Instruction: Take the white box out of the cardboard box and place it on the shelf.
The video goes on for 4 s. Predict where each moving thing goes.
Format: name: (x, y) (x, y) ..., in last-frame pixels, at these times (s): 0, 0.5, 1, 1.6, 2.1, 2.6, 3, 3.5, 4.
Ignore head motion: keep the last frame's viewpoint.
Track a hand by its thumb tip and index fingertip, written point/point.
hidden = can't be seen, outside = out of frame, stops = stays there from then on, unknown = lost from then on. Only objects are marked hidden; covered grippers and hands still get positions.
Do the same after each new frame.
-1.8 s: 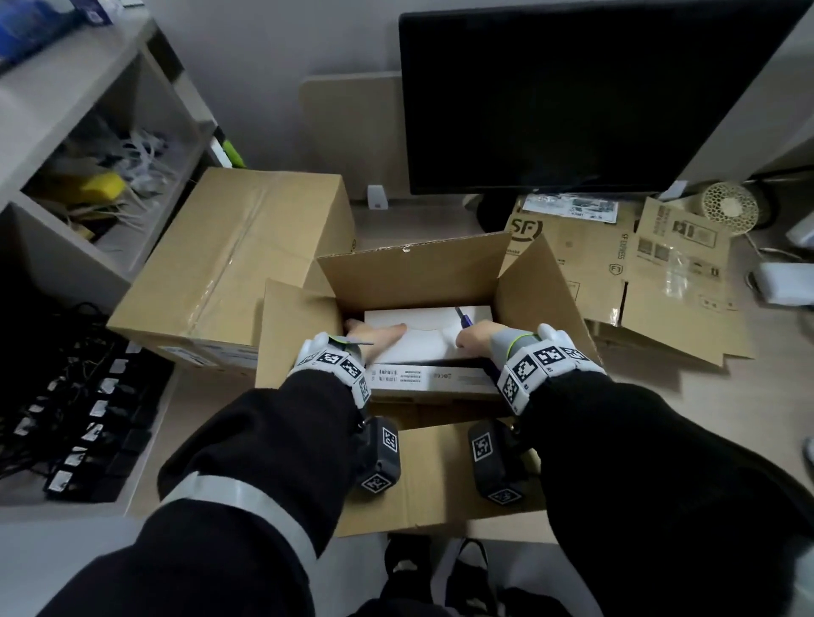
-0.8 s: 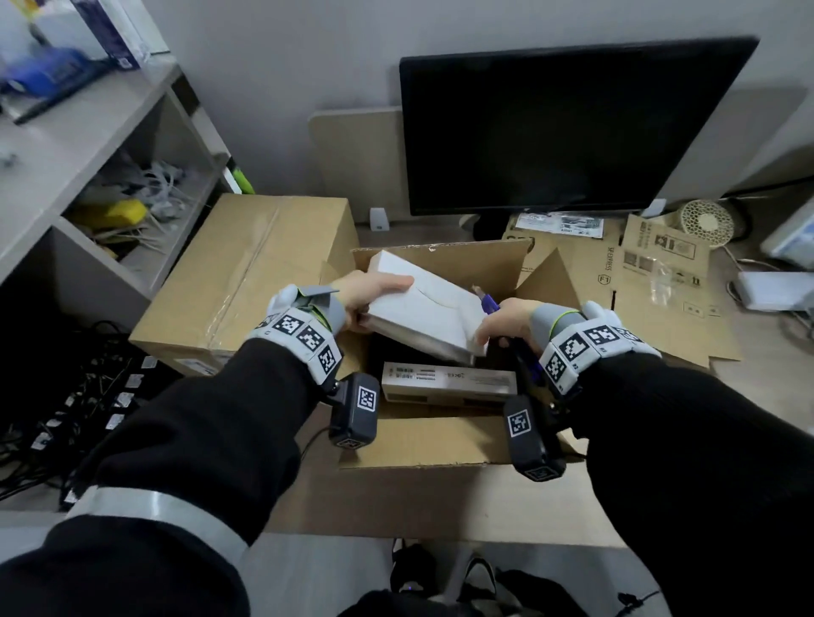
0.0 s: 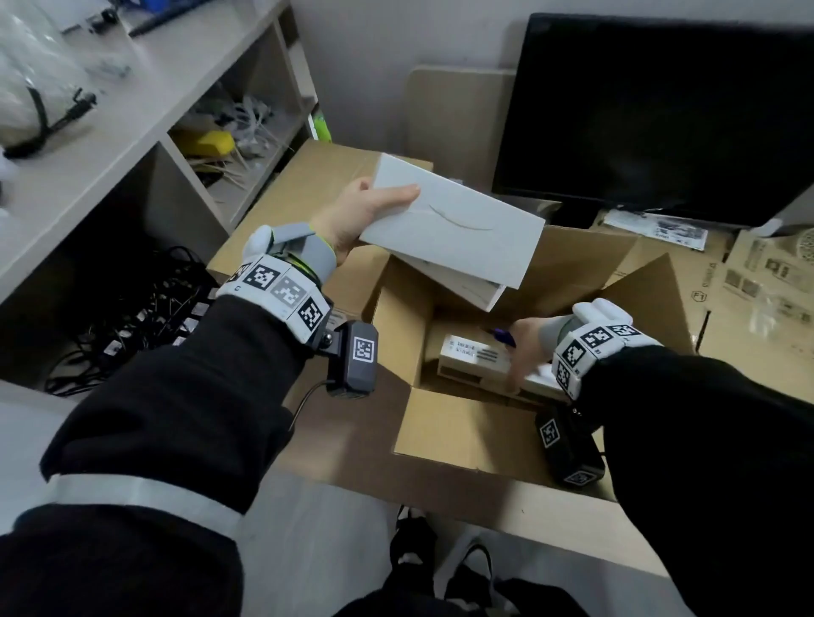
white box with a scuffed lid: (455, 223) (461, 214) (461, 126) outside outside outside outside outside outside
plain white box: (458, 282) (460, 273) (477, 206) hidden hidden hidden (123, 17) (154, 37) (146, 30)
white box with grey product picture: (496, 363) (505, 350) (548, 278) (318, 167) (220, 82) (169, 12) (161, 79) (167, 70) (160, 58)
blue utility knife: (506, 338) (522, 303) (605, 232) (399, 177) (254, 37) outside (217, 43) (233, 62) (215, 37)
left hand: (420, 191)/(398, 192) (429, 181)/(420, 182) (428, 82)/(423, 96) outside outside outside (134, 31)/outside (150, 49)/outside (127, 22)/outside
right hand: (502, 395)/(519, 365) (503, 333)/(523, 328) (555, 247)/(566, 267) (321, 126)/(340, 149) (193, 19)/(231, 37) outside (152, 23)/(187, 38) (190, 43)/(207, 48) (188, 49)/(194, 29)

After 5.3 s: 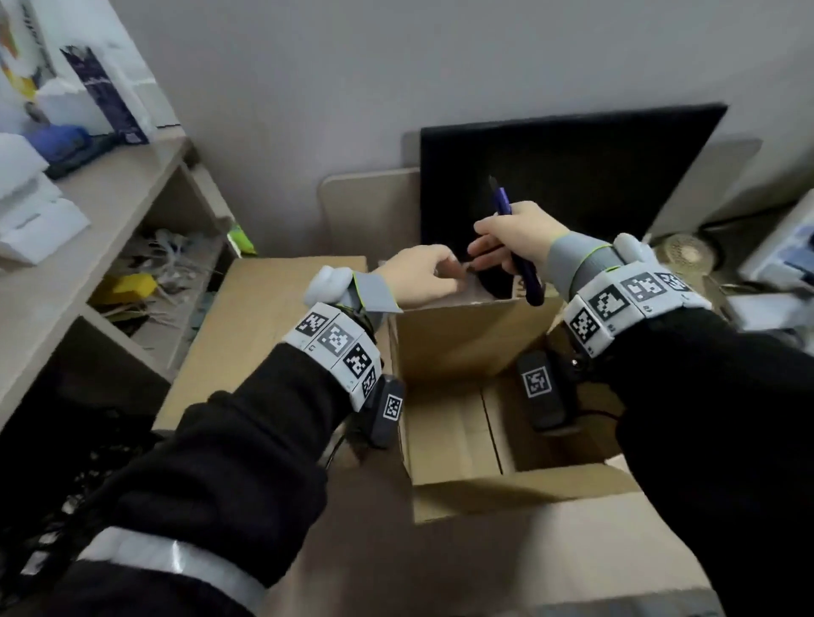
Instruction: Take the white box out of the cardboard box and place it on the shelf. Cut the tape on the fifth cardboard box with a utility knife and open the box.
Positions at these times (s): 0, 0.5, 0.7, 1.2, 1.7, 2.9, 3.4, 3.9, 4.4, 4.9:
brown Logi cardboard box: (496, 407) (531, 425) (531, 420) (540, 401) (530, 349) (492, 370) (501, 365) (491, 365) stops
blue utility knife: (515, 242) (660, 324) (660, 359) (667, 385) (665, 363) (602, 325) (615, 338) (569, 394) (574, 398) (577, 397)
left hand: (461, 283)/(459, 275) (557, 386)/(550, 369) (624, 435)/(588, 419) (610, 363)/(594, 363) (500, 230)/(502, 244) (433, 278)/(391, 263) (507, 345)/(483, 290) stops
right hand: (477, 225)/(477, 233) (616, 314)/(635, 315) (608, 355)/(630, 354) (638, 312)/(615, 362) (632, 318)/(622, 344) (569, 319)/(573, 320) (568, 300)/(592, 333) (540, 388)/(563, 407) (545, 392)/(592, 391) (552, 392)/(590, 403)

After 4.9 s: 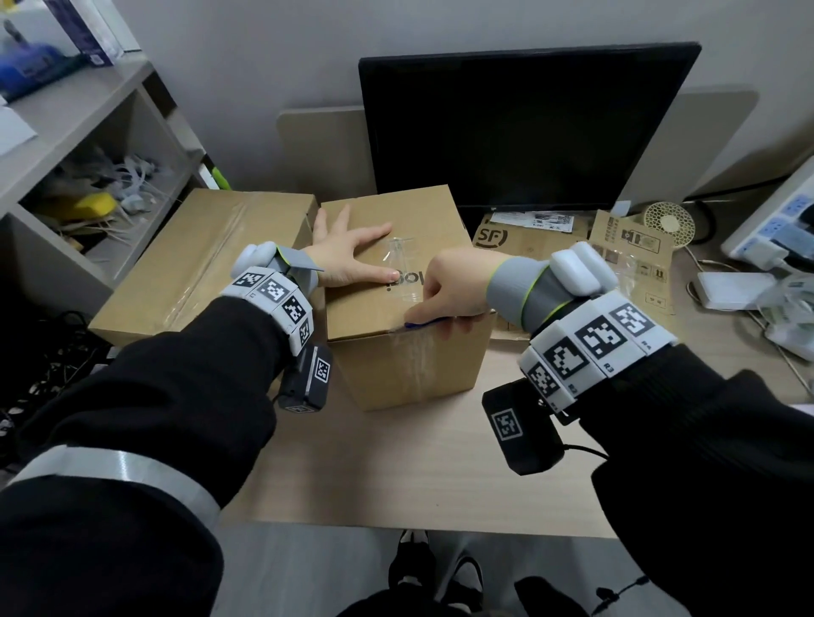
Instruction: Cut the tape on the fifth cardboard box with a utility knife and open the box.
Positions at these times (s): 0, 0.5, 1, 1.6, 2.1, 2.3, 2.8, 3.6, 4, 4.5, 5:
brown Logi cardboard box: (401, 302) (397, 302) (401, 299) (407, 299) (410, 300) (411, 300) (394, 270) (421, 317) (393, 296) (391, 288) (390, 288)
blue utility knife: (430, 322) (416, 324) (433, 322) (524, 314) (484, 253) (490, 262) (489, 240) (483, 253) (474, 251) (432, 320) (427, 312)
left hand: (397, 279)/(389, 224) (397, 278)/(388, 223) (396, 280)/(388, 224) (394, 283)/(389, 226) (422, 290)/(416, 240) (415, 357)/(426, 262) (373, 265)/(345, 218) (424, 304)/(411, 242) (416, 304)/(400, 230) (416, 284)/(397, 220) (415, 286)/(397, 219)
right hand: (405, 315)/(442, 330) (399, 314)/(432, 315) (414, 315)/(449, 314) (509, 315)/(545, 327) (450, 263)/(482, 272) (459, 274)/(487, 274) (460, 222)/(471, 265) (453, 267)/(466, 231) (474, 244)/(468, 270) (418, 321)/(421, 326) (410, 317)/(420, 323)

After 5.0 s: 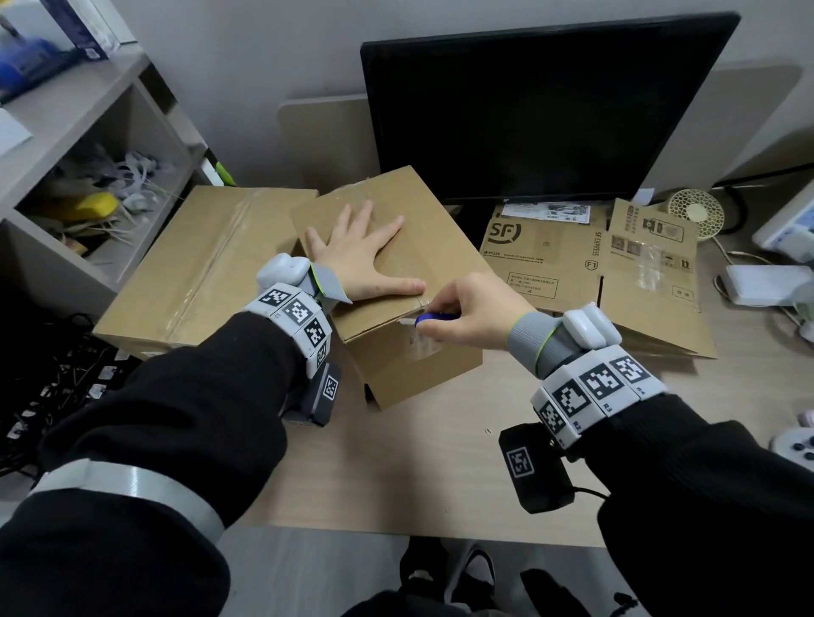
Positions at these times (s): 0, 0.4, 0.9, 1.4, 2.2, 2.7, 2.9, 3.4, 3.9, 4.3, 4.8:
brown Logi cardboard box: (397, 290) (394, 289) (398, 289) (407, 290) (379, 290) (378, 291) (381, 293) (381, 297) (408, 348) (407, 353) (421, 356)
blue utility knife: (435, 317) (438, 310) (487, 289) (464, 220) (369, 186) (364, 188) (366, 192) (363, 195) (398, 261) (403, 274) (423, 304)
left hand: (422, 288)/(404, 216) (421, 292)/(404, 217) (424, 293)/(406, 219) (412, 255)/(394, 213) (373, 207)/(354, 198) (370, 214)/(351, 193) (360, 216)/(353, 196) (367, 215)/(353, 196) (400, 272)/(382, 258) (396, 278)/(382, 262) (395, 277)/(380, 261)
right hand: (417, 323)/(427, 328) (420, 313)/(442, 318) (472, 290)/(493, 298) (467, 209)/(468, 245) (372, 193)/(374, 203) (370, 191)/(365, 189) (369, 198)/(366, 193) (371, 198)/(367, 197) (405, 264)/(402, 272) (411, 271)/(408, 275) (430, 301)/(425, 301)

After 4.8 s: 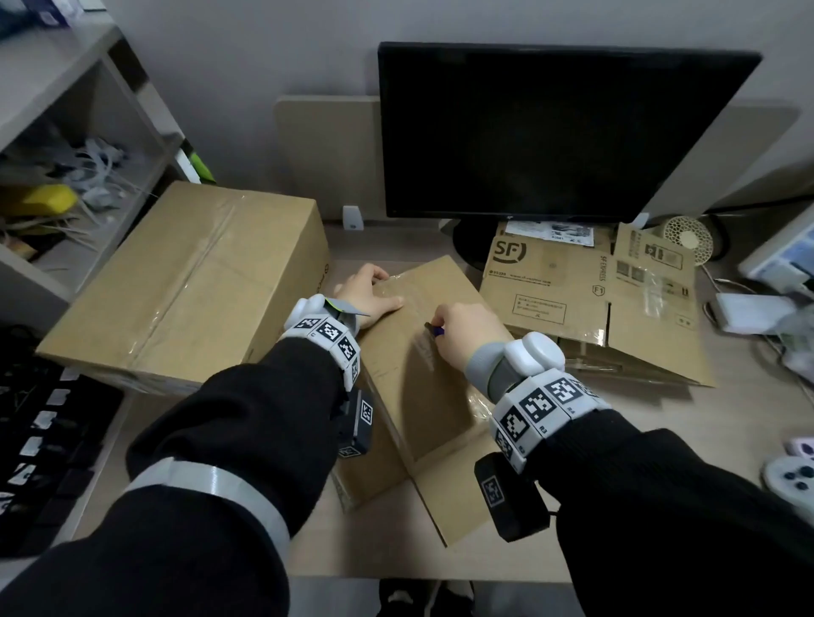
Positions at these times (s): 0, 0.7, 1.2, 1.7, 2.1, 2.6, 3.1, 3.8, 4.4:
brown Logi cardboard box: (426, 382) (430, 387) (436, 386) (447, 386) (448, 385) (447, 411) (430, 406) (463, 277) (532, 266)
blue utility knife: (436, 329) (444, 343) (465, 377) (496, 413) (533, 411) (501, 362) (494, 327) (629, 241) (752, 222)
left hand: (401, 296)/(383, 277) (435, 318)/(423, 280) (430, 319)/(419, 283) (429, 317)/(419, 284) (427, 315)/(418, 283) (418, 313)/(394, 267) (335, 309)/(339, 262) (340, 161)/(364, 74) (512, 101)/(604, 31)
right hand: (445, 327)/(437, 325) (455, 341)/(445, 342) (481, 376)/(464, 372) (505, 416)/(488, 409) (532, 420)/(521, 407) (489, 395)/(512, 374) (464, 381)/(498, 339) (579, 248)/(605, 272) (708, 210)/(723, 214)

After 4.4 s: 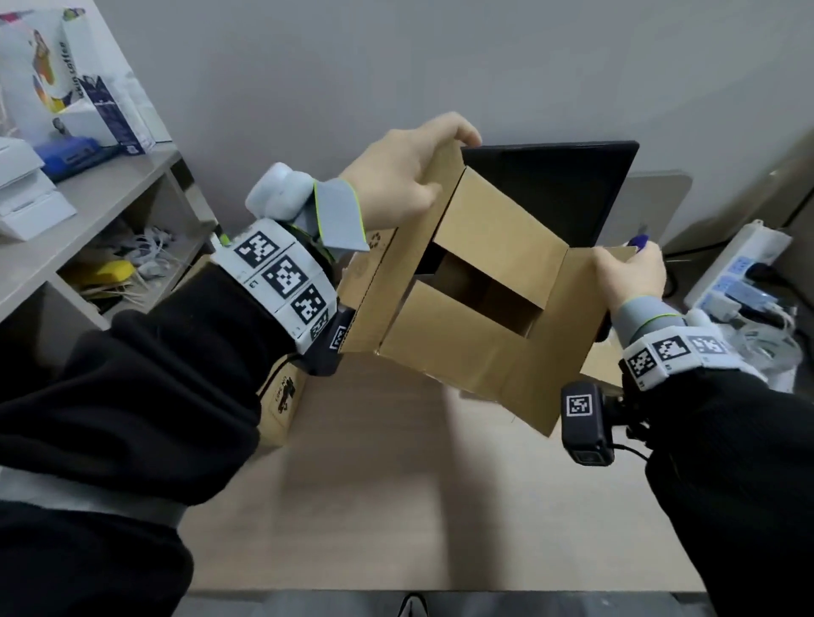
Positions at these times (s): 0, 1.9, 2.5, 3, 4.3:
brown Logi cardboard box: (471, 293) (416, 345) (455, 361) (455, 373) (459, 373)
blue utility knife: (632, 254) (509, 357) (540, 471) (638, 440) (486, 402)
left hand: (425, 185)/(471, 147) (424, 371)/(380, 352) (348, 441)/(383, 389) (394, 462)/(421, 405) (447, 429)/(456, 371)
right hand: (598, 248)/(616, 252) (458, 387)/(503, 354) (530, 442)/(527, 438) (628, 418)/(624, 411) (485, 411)/(484, 402)

